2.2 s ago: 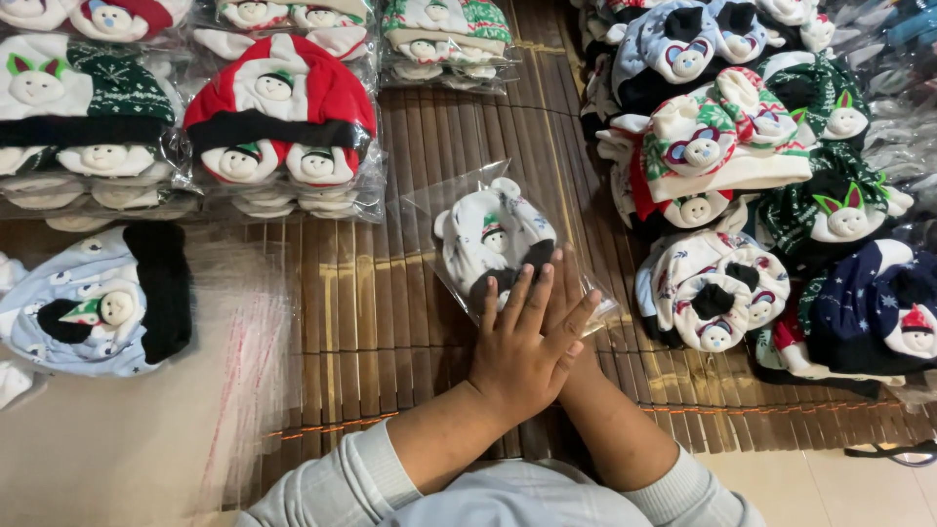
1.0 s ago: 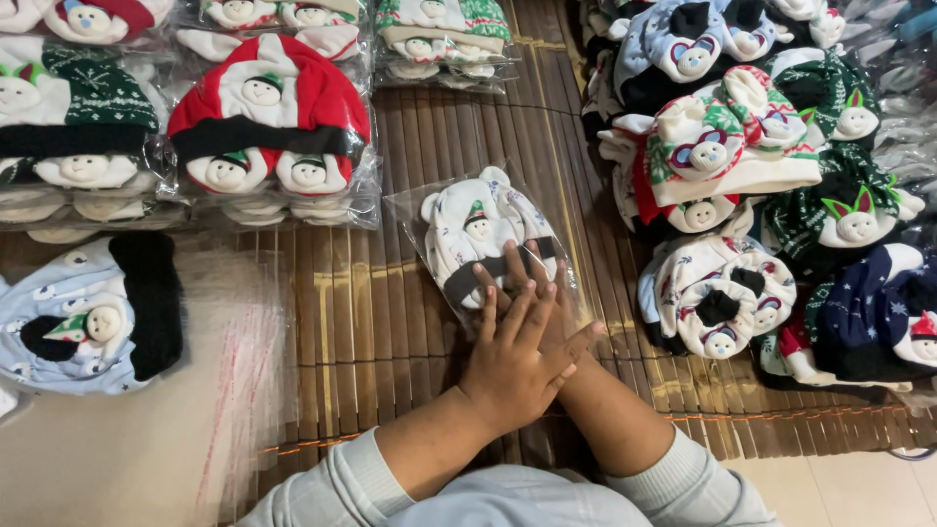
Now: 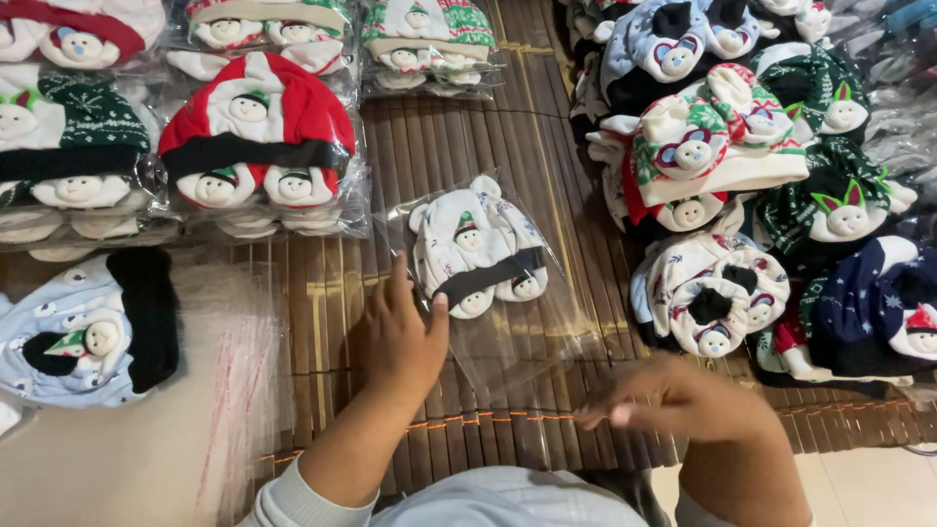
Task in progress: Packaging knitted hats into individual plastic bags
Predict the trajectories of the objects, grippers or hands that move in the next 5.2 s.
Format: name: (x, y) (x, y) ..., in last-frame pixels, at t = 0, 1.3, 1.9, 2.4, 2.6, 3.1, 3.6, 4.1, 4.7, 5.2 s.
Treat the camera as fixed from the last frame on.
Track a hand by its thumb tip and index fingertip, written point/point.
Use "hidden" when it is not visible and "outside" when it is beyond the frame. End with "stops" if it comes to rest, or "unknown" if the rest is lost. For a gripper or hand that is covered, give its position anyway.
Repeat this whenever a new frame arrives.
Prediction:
white hat and booties set in a clear plastic bag: (477, 253) (502, 263) (494, 265) (500, 261) (504, 261) (499, 261) (501, 263) (495, 266) stops
left hand: (441, 301)/(400, 256) (492, 248)/(495, 196) (487, 255)/(487, 205) (498, 246)/(489, 200) (498, 255)/(489, 209) (500, 280)/(487, 229) (499, 280)/(490, 227) (493, 267)/(491, 215) (491, 264)/(486, 213) (438, 283)/(424, 246)
right hand: (615, 421)/(593, 427) (507, 235)/(508, 201) (498, 246)/(499, 203) (539, 228)/(540, 191) (573, 236)/(571, 234) (570, 275)/(567, 279) (573, 275)/(577, 272) (501, 249)/(500, 208) (499, 249)/(492, 209) (567, 258)/(574, 250)

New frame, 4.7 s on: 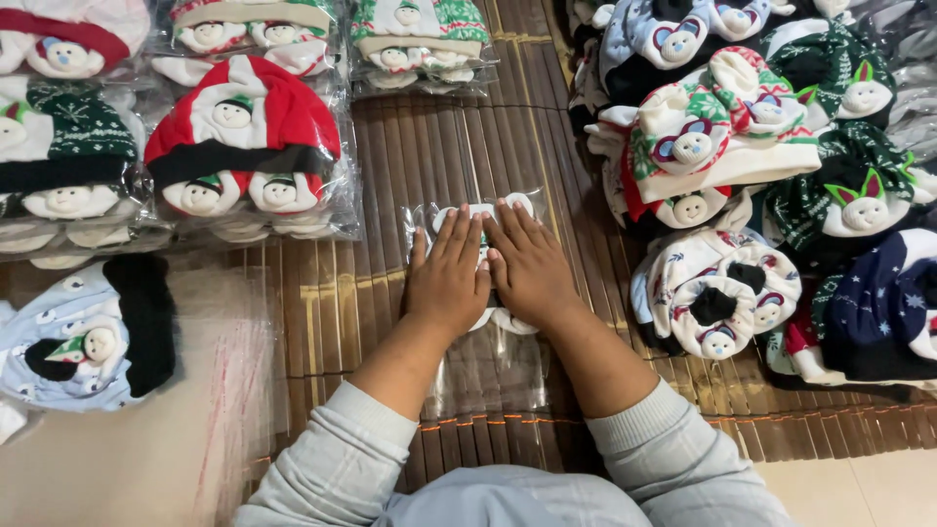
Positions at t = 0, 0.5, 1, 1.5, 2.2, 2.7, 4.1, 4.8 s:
left hand: (483, 269)/(478, 217) (430, 289)/(415, 252) (419, 343)/(403, 317) (416, 346)/(401, 320) (429, 348)/(412, 324) (424, 353)/(409, 326) (423, 360)/(404, 321) (412, 336)/(400, 295)
right hand: (491, 253)/(484, 213) (561, 261)/(570, 253) (570, 323)/(573, 320) (570, 331)/(573, 331) (572, 334)/(570, 330) (571, 339)/(569, 333) (567, 342)/(564, 336) (575, 325)/(572, 319)

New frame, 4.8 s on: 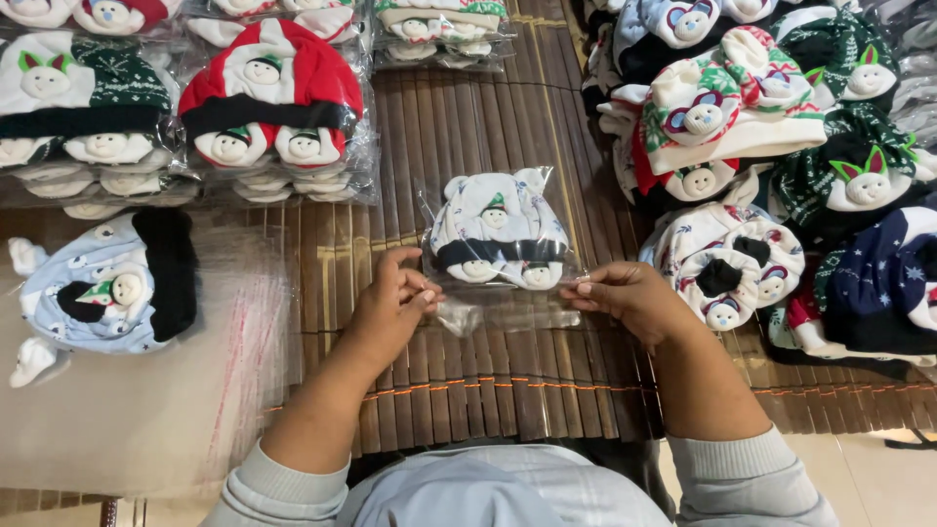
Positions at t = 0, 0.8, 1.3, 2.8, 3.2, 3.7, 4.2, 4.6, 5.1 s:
white hat and booties set in a clear plastic bag: (498, 234) (502, 223) (495, 225) (492, 220) (489, 228) (488, 216) (490, 227) (501, 240) (512, 249)
left hand: (425, 293)/(414, 253) (430, 296)/(445, 257) (425, 286)/(412, 252) (430, 235)/(415, 241) (431, 233)/(420, 241) (429, 223)/(415, 238) (424, 245)/(412, 250) (445, 267)/(430, 235) (449, 252)/(442, 200)
right hand: (583, 289)/(580, 284) (578, 289)/(577, 279) (584, 272)/(583, 277) (569, 243)/(576, 240) (562, 243)/(574, 240) (557, 238)/(563, 227) (574, 240)/(577, 235) (564, 239)/(571, 228) (574, 256)/(579, 229)

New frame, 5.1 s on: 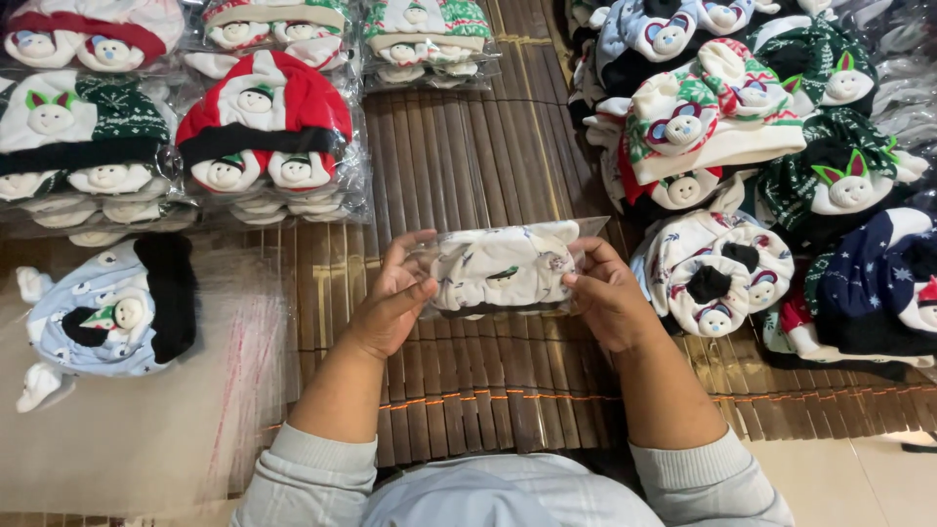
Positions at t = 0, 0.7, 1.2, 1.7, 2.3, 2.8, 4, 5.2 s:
white hat and booties set in a clear plastic bag: (504, 269) (493, 263) (480, 264) (479, 257) (483, 251) stops
left hand: (440, 276)/(432, 224) (450, 274)/(436, 237) (447, 248)/(432, 244) (437, 233)/(425, 220) (446, 265)/(405, 244) (426, 310)/(392, 263) (417, 317)/(415, 302) (414, 298)/(417, 292)
right hand: (566, 274)/(570, 247) (561, 266)/(569, 250) (561, 271)/(554, 256) (543, 298)/(552, 244) (555, 283)/(547, 272) (560, 304)/(556, 286) (567, 317)/(565, 320) (564, 302)/(555, 304)

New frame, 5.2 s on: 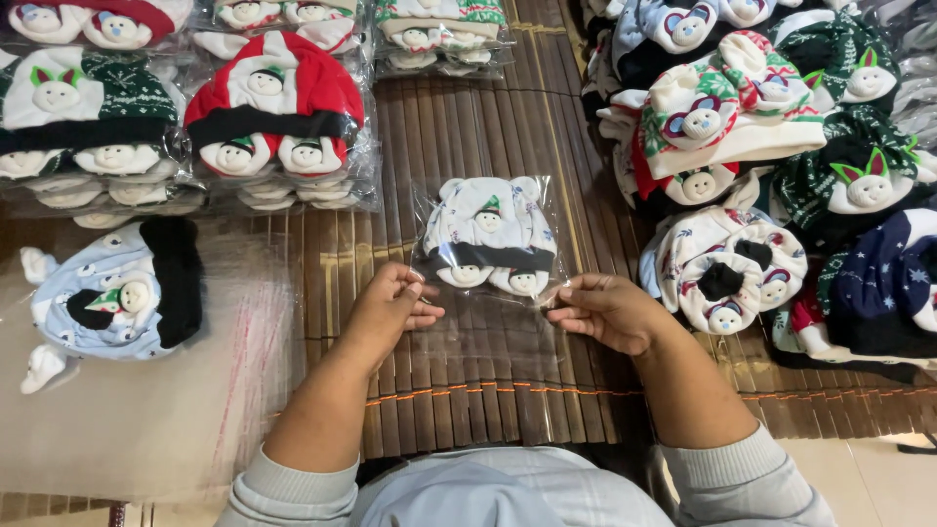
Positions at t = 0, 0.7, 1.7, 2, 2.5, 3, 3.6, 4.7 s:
white hat and booties set in a clear plastic bag: (489, 237) (493, 231) (502, 222) (500, 221) (497, 221) (502, 233) stops
left hand: (415, 285)/(419, 279) (419, 277)/(407, 244) (425, 280)/(438, 258) (425, 289)/(425, 238) (416, 270)/(408, 243) (423, 283)/(425, 255) (495, 218)/(493, 173) (494, 224)/(492, 183)
right hand: (567, 293)/(557, 294) (573, 282)/(565, 278) (568, 289)/(574, 279) (570, 281)/(565, 276) (570, 275)/(572, 278) (572, 286)/(584, 286) (503, 215)/(507, 175) (502, 220)/(504, 184)

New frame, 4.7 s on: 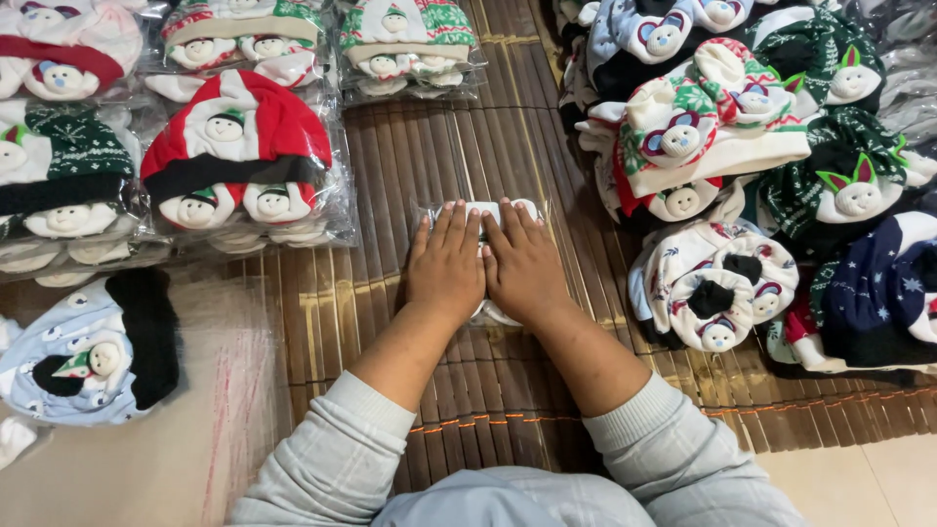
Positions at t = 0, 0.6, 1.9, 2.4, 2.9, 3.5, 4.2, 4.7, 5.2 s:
white hat and booties set in a clear plastic bag: (485, 263) (482, 263) (489, 266) (486, 264) (485, 265) (488, 268) (483, 271) (486, 282) (488, 291)
left hand: (479, 255)/(475, 212) (481, 254)/(476, 212) (455, 228)/(455, 203) (477, 236)/(476, 196) (480, 238)/(473, 199) (475, 243)/(469, 206) (480, 268)/(468, 219) (389, 323)/(346, 286) (428, 295)/(457, 297)
right hand: (487, 252)/(487, 214) (487, 252)/(486, 217) (516, 226)/(504, 202) (486, 237)/(480, 202) (488, 236)/(481, 204) (500, 236)/(499, 197) (488, 267)/(481, 226) (497, 357)/(479, 297) (501, 366)/(486, 310)

